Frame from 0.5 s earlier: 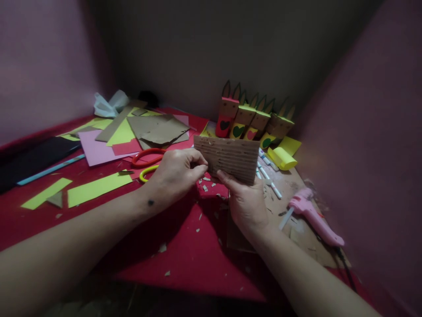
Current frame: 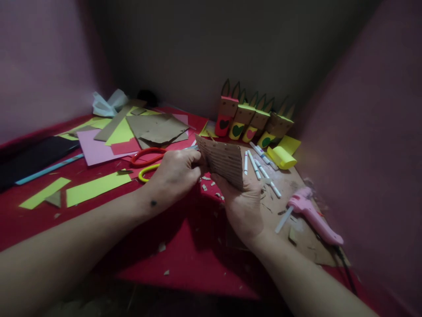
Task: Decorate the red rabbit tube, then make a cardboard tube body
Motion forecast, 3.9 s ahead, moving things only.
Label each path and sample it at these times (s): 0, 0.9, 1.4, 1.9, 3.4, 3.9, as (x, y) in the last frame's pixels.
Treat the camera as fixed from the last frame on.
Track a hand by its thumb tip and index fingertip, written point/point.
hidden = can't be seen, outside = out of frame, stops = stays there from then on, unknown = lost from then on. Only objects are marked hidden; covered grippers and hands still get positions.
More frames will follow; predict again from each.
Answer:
left hand: (202, 167)/(211, 173) (200, 168)/(204, 173) (187, 151)/(188, 154) (208, 169)/(208, 174) (191, 140)/(185, 152) (205, 157)/(205, 157)
right hand: (215, 174)/(211, 164) (216, 171)/(215, 164) (226, 166)/(233, 149) (221, 169)/(222, 165) (226, 165)/(230, 160) (227, 164)/(230, 156)

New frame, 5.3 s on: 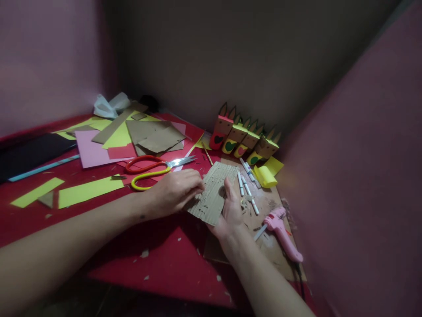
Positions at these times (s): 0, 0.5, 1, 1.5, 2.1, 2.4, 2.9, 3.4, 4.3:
corrugated cardboard piece: (212, 193) (216, 194) (214, 195) (213, 195) (213, 194) (211, 192) (216, 191) (211, 192) (206, 165)
left hand: (203, 192)/(204, 197) (206, 207)/(210, 215) (207, 205)/(206, 212) unknown
right hand: (223, 177)/(209, 177) (226, 178)/(211, 180) (223, 180)/(209, 180) (223, 182)/(199, 185) (221, 178)/(205, 179) (224, 177)/(204, 177) (223, 178)/(208, 177) (222, 178)/(204, 179) (196, 192)/(198, 187)

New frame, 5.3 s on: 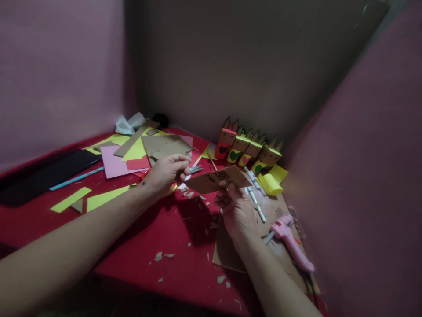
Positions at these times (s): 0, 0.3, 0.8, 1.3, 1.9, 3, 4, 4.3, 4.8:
corrugated cardboard piece: (218, 180) (216, 182) (208, 194) (211, 191) (202, 190) (214, 180) (214, 181) (207, 172) (213, 169)
left hand: (192, 164)/(192, 164) (206, 179)/(205, 170) (211, 194)/(210, 190) (202, 178)/(202, 180) (209, 186)/(206, 184) (212, 191)/(212, 186) (213, 196)/(213, 194) (209, 187)/(208, 188) (210, 198)/(211, 194)
right hand: (228, 184)/(227, 185) (235, 180)/(232, 187) (221, 188)/(223, 184) (214, 195)/(221, 174) (206, 202)/(209, 192) (212, 198)/(222, 177) (210, 194)/(213, 185) (208, 198)/(206, 189) (211, 193)/(207, 195)

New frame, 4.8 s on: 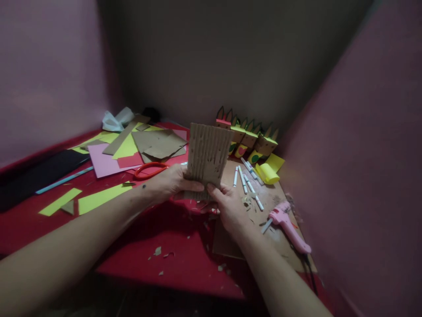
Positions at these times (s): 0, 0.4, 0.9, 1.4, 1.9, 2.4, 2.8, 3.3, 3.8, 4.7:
corrugated cardboard piece: (207, 161) (211, 171) (213, 186) (215, 188) (221, 183) (209, 192) (208, 188) (205, 187) (196, 170) (201, 174)
right hand: (207, 185)/(203, 188) (208, 187)/(207, 179) (218, 179)/(219, 169) (222, 179)/(227, 167) (221, 184)/(224, 175) (209, 190)/(203, 173) (226, 184)/(223, 162) (217, 186)/(211, 192) (214, 191)/(211, 193) (214, 183)/(213, 183)

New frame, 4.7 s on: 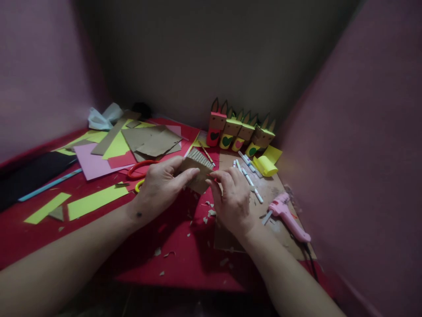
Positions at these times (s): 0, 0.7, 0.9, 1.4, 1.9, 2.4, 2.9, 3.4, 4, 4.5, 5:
corrugated cardboard piece: (197, 170) (209, 174) (209, 176) (201, 185) (197, 191) (193, 196) (197, 175) (201, 175) (204, 172) stops
left hand: (197, 170)/(194, 172) (203, 174)/(204, 175) (204, 176)/(205, 177) (205, 184)/(201, 176) (199, 187)/(197, 170) (202, 175)/(202, 172) (193, 161)/(195, 157) (198, 163)/(195, 153) (199, 168)/(199, 155) (203, 173)/(198, 147) (203, 170)/(198, 153)
right hand: (212, 179)/(211, 179) (223, 168)/(223, 165) (222, 170)/(220, 163) (212, 180)/(207, 170) (209, 192)/(193, 175) (210, 201)/(186, 183) (210, 175)/(210, 182) (212, 178)/(220, 180) (213, 175)/(210, 176) (214, 178)/(211, 175) (209, 179)/(207, 173)

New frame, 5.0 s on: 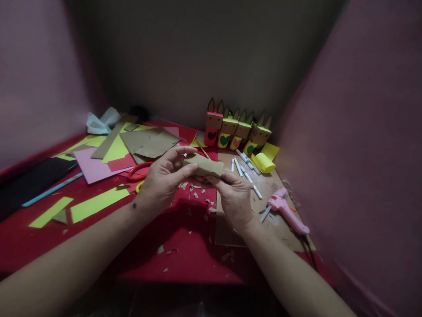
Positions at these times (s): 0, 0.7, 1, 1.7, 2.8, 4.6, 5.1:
corrugated cardboard piece: (204, 167) (199, 167) (201, 168) (194, 169) (198, 179) (204, 171) (206, 180)
left hand: (201, 168)/(195, 152) (201, 166)/(193, 147) (204, 173)/(199, 156) (192, 173)/(191, 143) (200, 175)/(194, 181) (202, 174)/(205, 160) (201, 177)/(204, 167)
right hand: (207, 176)/(205, 171) (206, 173)/(204, 180) (207, 184)/(198, 190) (200, 184)/(200, 196) (205, 185)/(205, 195) unknown

